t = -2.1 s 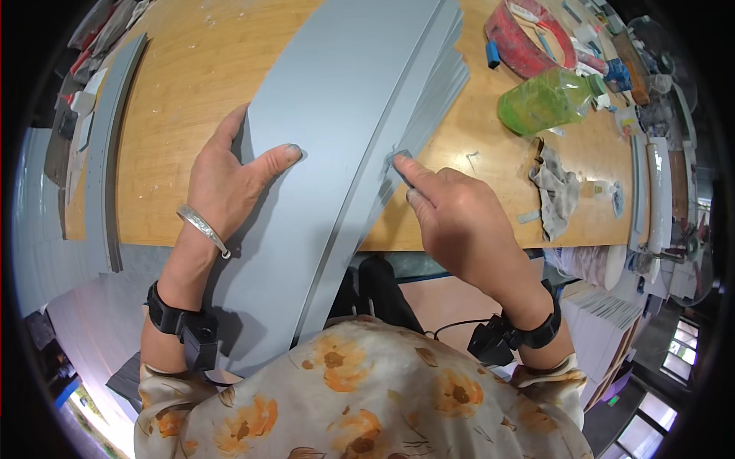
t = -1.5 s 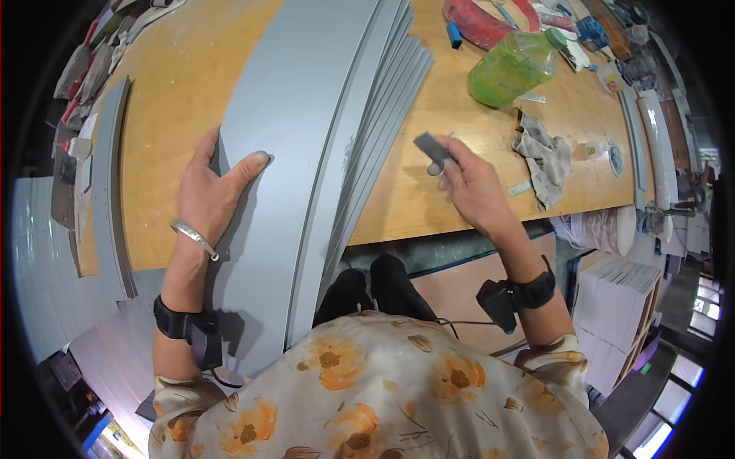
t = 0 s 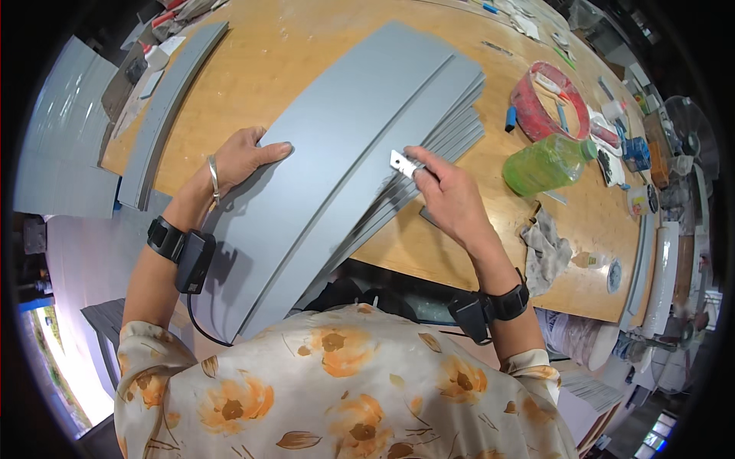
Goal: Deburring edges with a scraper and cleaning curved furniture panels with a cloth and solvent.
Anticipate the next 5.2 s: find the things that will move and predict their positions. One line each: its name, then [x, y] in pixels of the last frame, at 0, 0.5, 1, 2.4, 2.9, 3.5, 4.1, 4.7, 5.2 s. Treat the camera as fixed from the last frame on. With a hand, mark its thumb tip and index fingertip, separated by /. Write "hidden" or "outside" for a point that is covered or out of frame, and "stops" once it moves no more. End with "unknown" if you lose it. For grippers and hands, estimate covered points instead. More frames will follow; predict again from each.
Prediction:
stack of grey panels: [339, 166] [338, 172] [339, 171] [358, 148] [423, 127] [423, 127] [423, 127] [423, 127] [368, 152]
thin steel scraper blade: [405, 165] [385, 161] [397, 158] [460, 226] stops
stained grey cloth: [544, 250] [544, 250] [544, 250] [553, 249] [531, 240] [565, 224] [549, 226] [546, 220] [509, 200]
green plastic bottle: [546, 165] [546, 165] [546, 165] [546, 165] [546, 165] [544, 173] [538, 171] [534, 154] [528, 148]
left hand: [293, 147]/[281, 150] [295, 148]/[282, 149] [298, 148]/[282, 150] [275, 175]/[263, 129] [517, 193]/[507, 112] [540, 190]/[537, 141] [527, 176]/[546, 153] [522, 173]/[527, 123] [327, 125]/[314, 79]
right hand: [419, 175]/[409, 158] [403, 171]/[395, 156] [413, 169]/[405, 155] [517, 230]/[513, 222] [536, 236]/[537, 220] [586, 211]/[577, 200] [568, 204]/[553, 193] [565, 209]/[557, 199] [500, 204]/[504, 170]

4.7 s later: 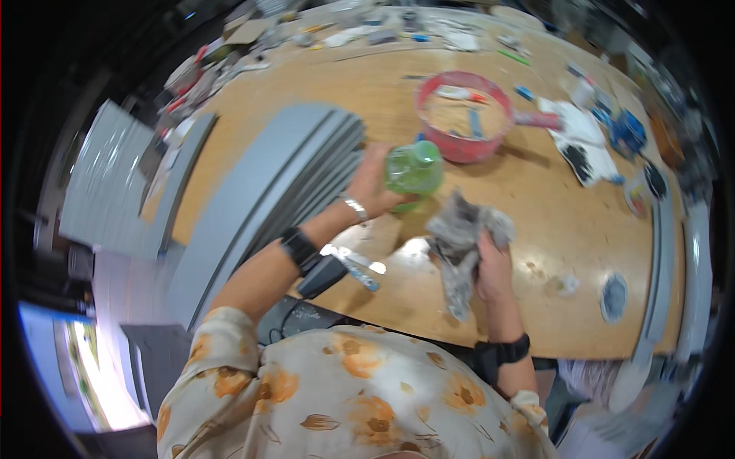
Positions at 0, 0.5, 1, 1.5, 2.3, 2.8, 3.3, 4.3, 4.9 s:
stack of grey panels: [264, 189] [260, 209] [266, 223] [274, 229] [288, 202] [271, 205] [271, 205] [271, 205] [281, 218]
stained grey cloth: [462, 243] [310, 230] [270, 233] [296, 218] [430, 247] [398, 260] [426, 257] [355, 245] [295, 188]
left hand: [414, 198]/[400, 146] [237, 194]/[228, 165] [246, 202]/[238, 182] [245, 203]/[236, 184] [235, 205]/[223, 179] [370, 273]/[372, 239] [375, 264]/[372, 249] [316, 260]/[307, 230] [232, 226]/[219, 201]
right hand: [479, 226]/[470, 216] [332, 233]/[320, 203] [300, 248]/[273, 229] [320, 228]/[297, 197] [443, 245]/[440, 216] [414, 230]/[404, 219] [450, 234]/[442, 229] [386, 220]/[383, 213] [298, 221]/[277, 199]

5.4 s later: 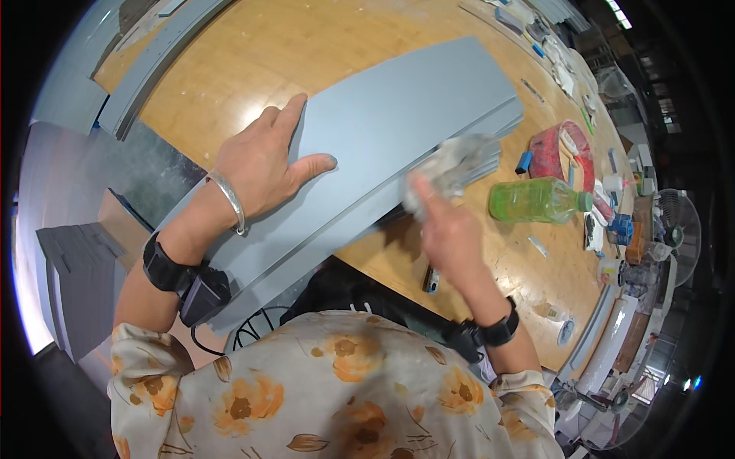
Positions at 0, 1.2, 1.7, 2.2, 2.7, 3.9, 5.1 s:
stack of grey panels: [362, 166] [376, 138] stops
putty knife with stained blue handle: [432, 278] [432, 278] [442, 256] [421, 268] [417, 286] [453, 271] [555, 316]
thin steel scraper blade: [446, 247] [446, 247] [446, 247] [445, 241] [468, 249] [499, 251] hidden
stained grey cloth: [450, 170] [520, 237] [537, 237] stops
left hand: [329, 160]/[298, 97] [425, 264]/[413, 240] [434, 246]/[433, 235] [423, 262]/[406, 277] [432, 277]/[434, 261] [467, 285]/[470, 278] [566, 313]/[566, 310]
right hand: [425, 218]/[407, 180] [526, 279]/[540, 260] [512, 292]/[510, 282] [452, 258]/[451, 252] [466, 264]/[467, 256] [491, 262]/[492, 259] [537, 296]/[536, 283]

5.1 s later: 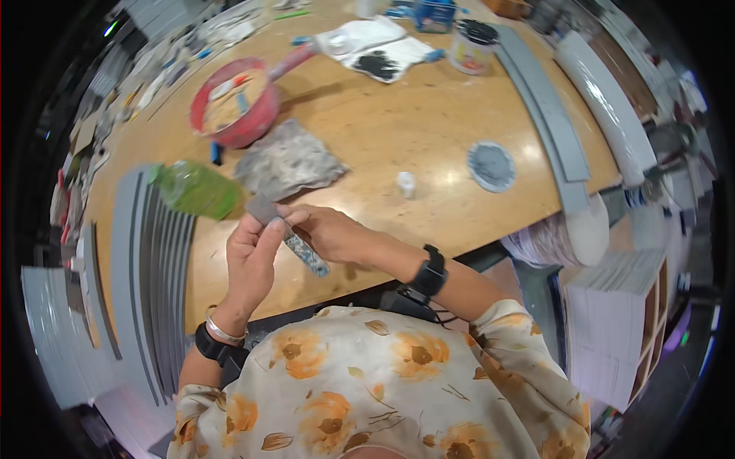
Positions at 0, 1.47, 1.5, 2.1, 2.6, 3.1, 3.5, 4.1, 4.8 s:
stack of grey panels: [149, 270] [149, 270] [149, 270] [149, 270] [149, 270] [149, 270] [152, 278] [152, 289] [156, 287]
putty knife with stained blue handle: [289, 238] [488, 176] [488, 177] [506, 179] [400, 207] [198, 283] [165, 298] stops
left hand: [281, 225]/[293, 215] [470, 213]/[475, 190] [470, 213]/[475, 190] [468, 212]/[475, 189] [342, 233]/[346, 208] [123, 299]/[107, 281] [132, 307]/[121, 282] stops
right hand: [295, 227]/[278, 221] [500, 178]/[491, 167] [499, 178]/[491, 167] [504, 176]/[495, 162] [407, 213]/[384, 196] [213, 293]/[198, 272] [177, 303]/[164, 285] [175, 310]/[160, 294] [180, 310]/[164, 293]

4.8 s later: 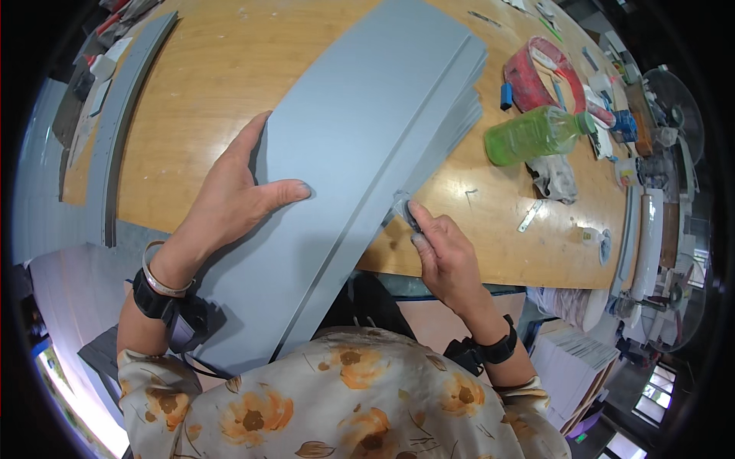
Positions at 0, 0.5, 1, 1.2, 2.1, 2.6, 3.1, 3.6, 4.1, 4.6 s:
putty knife with stained blue handle: [411, 218] [404, 217] [405, 220] [434, 218] [423, 225] [394, 216] [427, 204] [404, 216] [412, 203] [401, 211]
right hand: [418, 239]/[415, 204] [411, 246]/[407, 204] [410, 250]/[408, 207] [433, 240]/[434, 199] [424, 253]/[419, 212] [400, 244]/[402, 202] [429, 235]/[430, 190] [420, 240]/[406, 204] [430, 228]/[422, 193] [421, 260]/[405, 215]

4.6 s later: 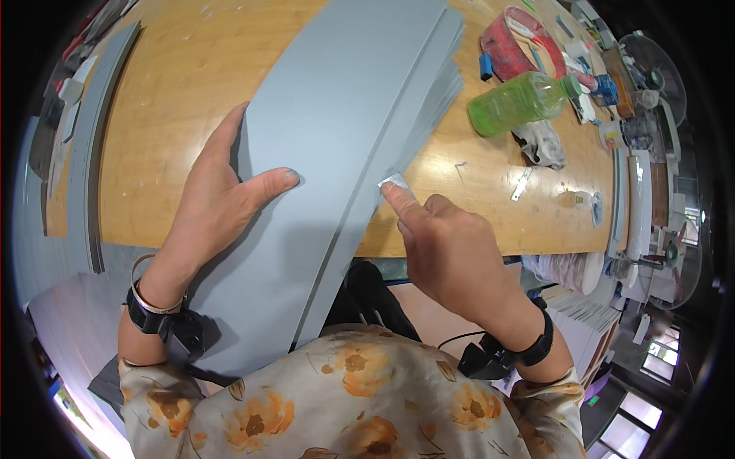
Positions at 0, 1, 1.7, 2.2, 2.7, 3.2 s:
stack of grey panels: [331, 161] [335, 150] [314, 164] [276, 157] [258, 168] [292, 152]
putty knife with stained blue handle: [395, 188] [398, 246] [410, 268] [364, 253] [332, 249] [316, 272]
left hand: [294, 178]/[248, 108] [291, 169]/[240, 105] [258, 187]/[236, 136] [172, 259]/[179, 240] [135, 229]/[161, 235] [165, 263]/[188, 222]
right hand: [421, 237]/[400, 192] [375, 235]/[378, 181] [375, 272]/[373, 256] [321, 266]/[327, 246] [300, 262]/[308, 247] [289, 274]/[303, 257]

